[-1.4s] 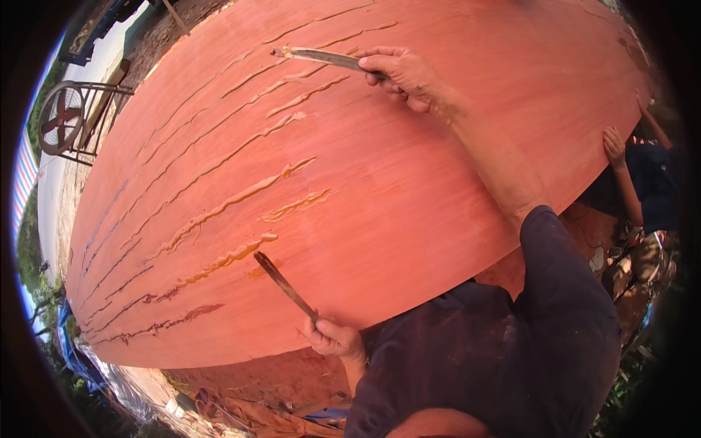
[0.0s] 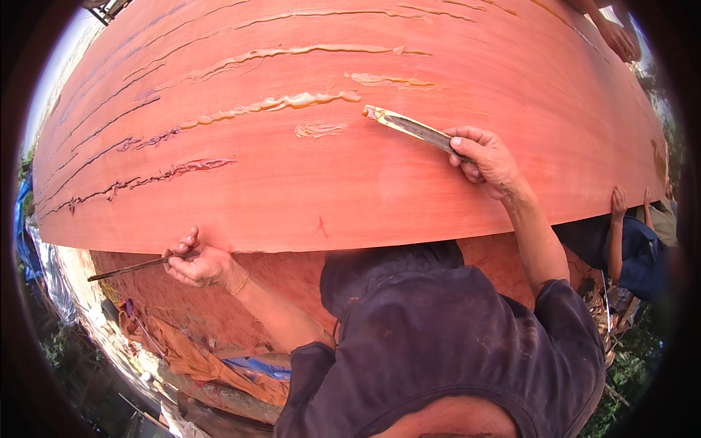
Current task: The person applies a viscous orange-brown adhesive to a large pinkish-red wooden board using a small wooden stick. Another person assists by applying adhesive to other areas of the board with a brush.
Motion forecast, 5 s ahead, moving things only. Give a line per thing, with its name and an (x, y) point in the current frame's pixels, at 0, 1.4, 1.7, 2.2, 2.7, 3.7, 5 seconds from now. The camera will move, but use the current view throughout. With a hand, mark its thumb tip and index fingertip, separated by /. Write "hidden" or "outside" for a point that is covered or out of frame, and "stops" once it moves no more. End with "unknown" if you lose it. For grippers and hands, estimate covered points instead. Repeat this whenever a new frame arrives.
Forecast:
pale bamboo spreader stick: (416, 129) (338, 137) (358, 137) (358, 134) (346, 137) (536, 63) (498, 52)
dark stained wooden stick: (138, 266) (143, 247) (143, 245) (141, 245) (139, 244) (134, 240) (140, 247)
left hand: (169, 257)/(168, 245) (187, 251)/(187, 240) (188, 250)/(187, 240) (187, 250)/(187, 239) (184, 250)/(184, 238) (173, 247)/(173, 236) (178, 252)/(174, 245)
right hand: (453, 140)/(442, 137) (383, 155)/(371, 143) (404, 162)/(389, 144) (402, 155)/(383, 140) (395, 158)/(377, 145) (548, 85)/(539, 78) (518, 68)/(510, 63)

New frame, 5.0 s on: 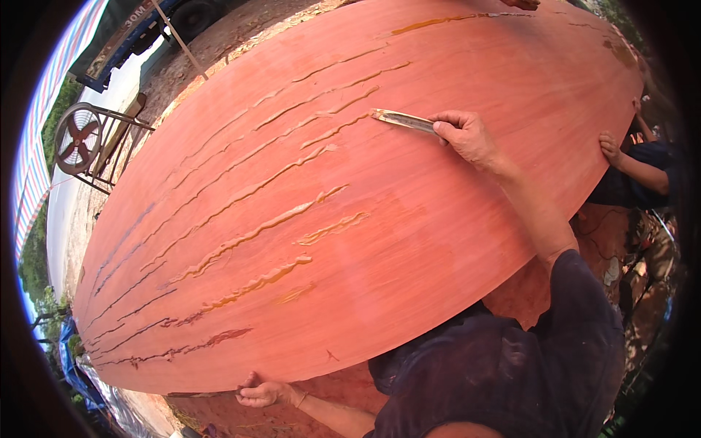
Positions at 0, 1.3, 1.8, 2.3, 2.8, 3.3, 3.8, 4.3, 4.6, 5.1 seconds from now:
pale bamboo spreader stick: (410, 122) (369, 139) (337, 146) (342, 246) (297, 299) (293, 301) (289, 309) (313, 305) (310, 307) (301, 310)
dark stained wooden stick: (208, 393) (209, 395) (208, 395) (206, 395) (209, 391) (209, 384) (207, 380) (206, 378) (204, 378) (200, 376)
left hand: (239, 391)/(234, 385) (241, 393)/(237, 386) (241, 393)/(237, 385) (242, 391)/(240, 383) (245, 389)/(244, 380) (245, 387)/(246, 377) (244, 386)/(243, 375) (243, 385)/(242, 374) (242, 385)/(242, 374) (236, 381)/(236, 370)
right hand: (436, 125)/(427, 124) (396, 139)/(388, 136) (364, 142)/(358, 141) (375, 245)/(363, 240) (324, 298)/(314, 290) (338, 305)/(312, 307) (329, 318)/(308, 316) (354, 318)/(326, 316) (354, 319)/(330, 316) (331, 327)/(319, 321)

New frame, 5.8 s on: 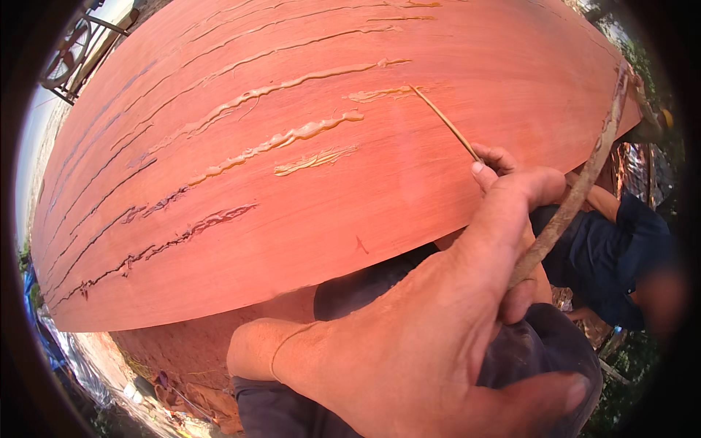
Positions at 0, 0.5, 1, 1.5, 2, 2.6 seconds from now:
pale bamboo spreader stick: (447, 124) (478, 60) (444, 58) (422, 54) (385, 59) (348, 62)
dark stained wooden stick: (580, 186) (171, 83) (195, 290) (202, 288) (206, 287) (210, 286)
left hand: (522, 415)/(519, 217) (316, 297)/(261, 191) (246, 295)/(243, 284) (250, 293)/(249, 284) (253, 294)/(253, 282) (257, 293)/(257, 282)
right hand: (473, 161)/(470, 144) (500, 84)/(490, 72) (474, 57)/(468, 61) (453, 47)/(448, 52) (417, 46)/(415, 52) (378, 47)/(376, 53)

